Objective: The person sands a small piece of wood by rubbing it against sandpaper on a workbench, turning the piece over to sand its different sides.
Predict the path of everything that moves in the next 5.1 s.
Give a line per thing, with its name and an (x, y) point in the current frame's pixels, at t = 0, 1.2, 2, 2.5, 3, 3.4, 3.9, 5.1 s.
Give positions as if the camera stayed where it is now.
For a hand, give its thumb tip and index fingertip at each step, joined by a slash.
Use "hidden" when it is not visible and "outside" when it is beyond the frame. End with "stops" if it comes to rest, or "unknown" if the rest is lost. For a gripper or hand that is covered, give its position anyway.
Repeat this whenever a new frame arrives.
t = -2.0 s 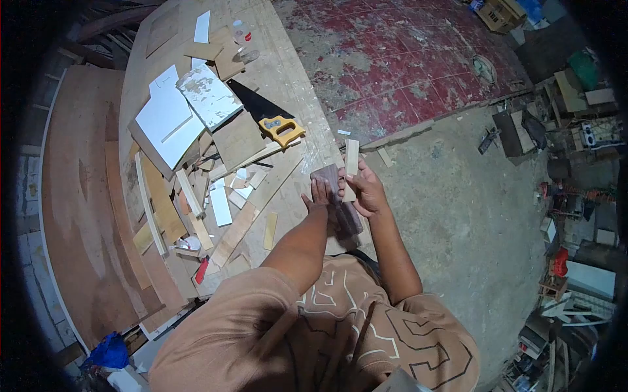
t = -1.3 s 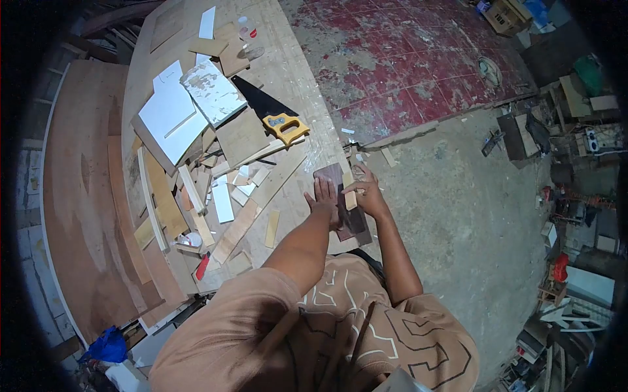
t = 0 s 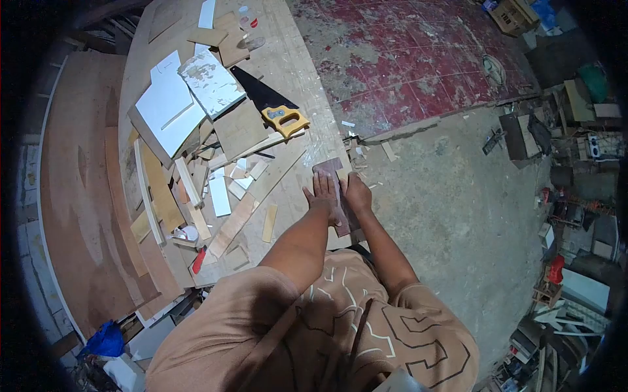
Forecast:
small light wood strip: (344, 183) (341, 185) (340, 170) (343, 182) (345, 206) (340, 171) (341, 172) (344, 197)
right hand: (343, 181)/(351, 179) (338, 184)/(347, 188) (337, 167)/(345, 172) (338, 180)/(346, 183) (342, 203)/(350, 206) (336, 168)/(345, 173) (337, 169)/(343, 172) (341, 193)/(349, 197)

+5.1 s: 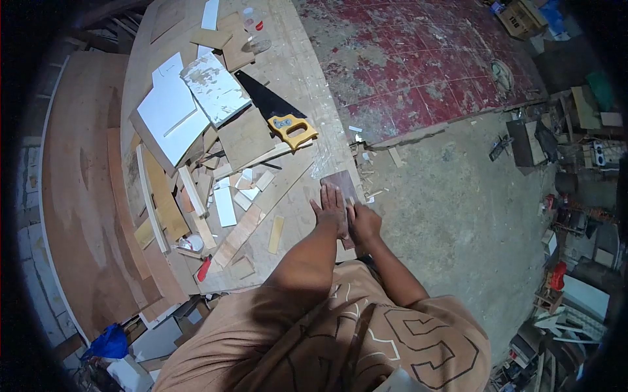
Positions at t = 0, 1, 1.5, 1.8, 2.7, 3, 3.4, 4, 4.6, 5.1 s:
small light wood strip: (352, 211) (343, 179) (345, 179) (348, 195) (349, 203) (356, 145) (371, 173) (377, 183) (383, 186) (381, 187)
right hand: (349, 207)/(357, 210) (342, 176)/(349, 179) (343, 176)/(352, 181) (344, 193)/(352, 197) (348, 202)/(354, 207) (354, 139)/(362, 144) (379, 161)/(367, 160) (385, 170)/(368, 156) (396, 174)/(372, 175) (390, 181)/(374, 163)

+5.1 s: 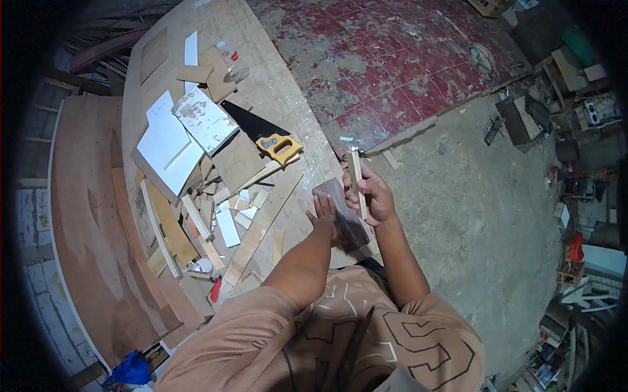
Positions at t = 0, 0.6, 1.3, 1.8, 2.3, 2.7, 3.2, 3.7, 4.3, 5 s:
small light wood strip: (357, 184) (356, 193) (350, 195) (351, 193) (355, 189) (357, 187) (357, 187) (359, 191) (360, 194) (350, 189)
right hand: (363, 177)/(348, 163) (357, 198)/(352, 189) (355, 200)/(353, 193) (348, 201)/(350, 175) (347, 196)/(355, 169) (352, 186)/(357, 170) (353, 192)/(359, 167) (364, 187)/(345, 173) (364, 177)/(338, 179) (344, 203)/(353, 189)

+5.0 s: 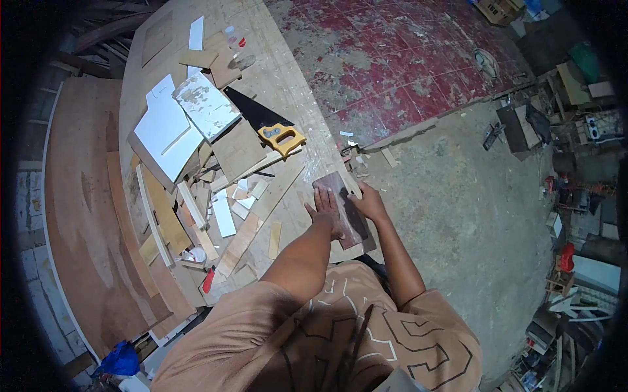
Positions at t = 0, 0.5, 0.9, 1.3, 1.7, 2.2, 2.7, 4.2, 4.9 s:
small light wood strip: (351, 184) (360, 173) (361, 186) (352, 200) (352, 216) (345, 196) (339, 186) (343, 201) (346, 210)
right hand: (345, 198)/(354, 185) (346, 182)/(368, 175) (351, 189)/(363, 181) (353, 204)/(357, 196) (351, 219)/(359, 218) (344, 194)/(353, 195) (335, 182)/(347, 186) (338, 199)/(348, 201) (341, 207)/(351, 209)

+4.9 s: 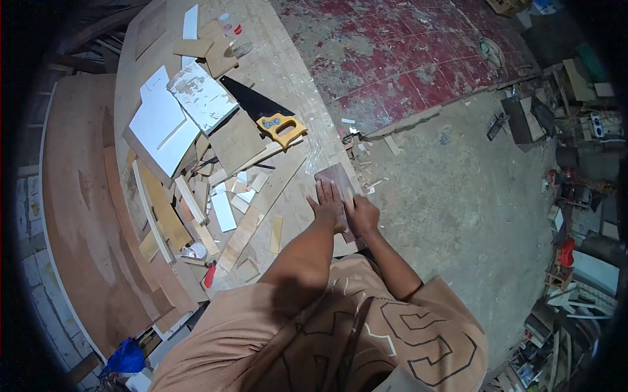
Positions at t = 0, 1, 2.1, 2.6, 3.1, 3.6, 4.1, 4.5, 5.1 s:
small light wood strip: (349, 203) (338, 168) (354, 211) (342, 176) (334, 166) (351, 208) (346, 196) (337, 168) (341, 182)
right hand: (344, 200)/(354, 202) (335, 164)/(344, 167) (349, 207)/(358, 212) (338, 168)/(347, 174) (330, 161)/(340, 164) (346, 206)/(356, 209) (343, 197)/(352, 199) (333, 165)/(344, 170) (337, 175)/(345, 180)

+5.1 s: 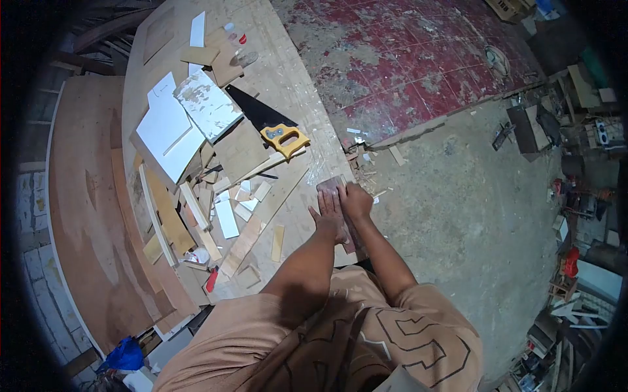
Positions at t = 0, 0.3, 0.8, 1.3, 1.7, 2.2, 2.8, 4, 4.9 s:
small light wood strip: (342, 193) (347, 208) (338, 178) (343, 180) (353, 217) (355, 158) (363, 190) (369, 195) (358, 190)
right hand: (338, 186)/(347, 191) (344, 204)/(352, 207) (336, 173)/(344, 177) (342, 177)/(350, 182) (348, 213)/(358, 217) (352, 147)/(359, 153) (363, 179)/(358, 178) (377, 183)/(345, 175) (352, 191)/(353, 170)

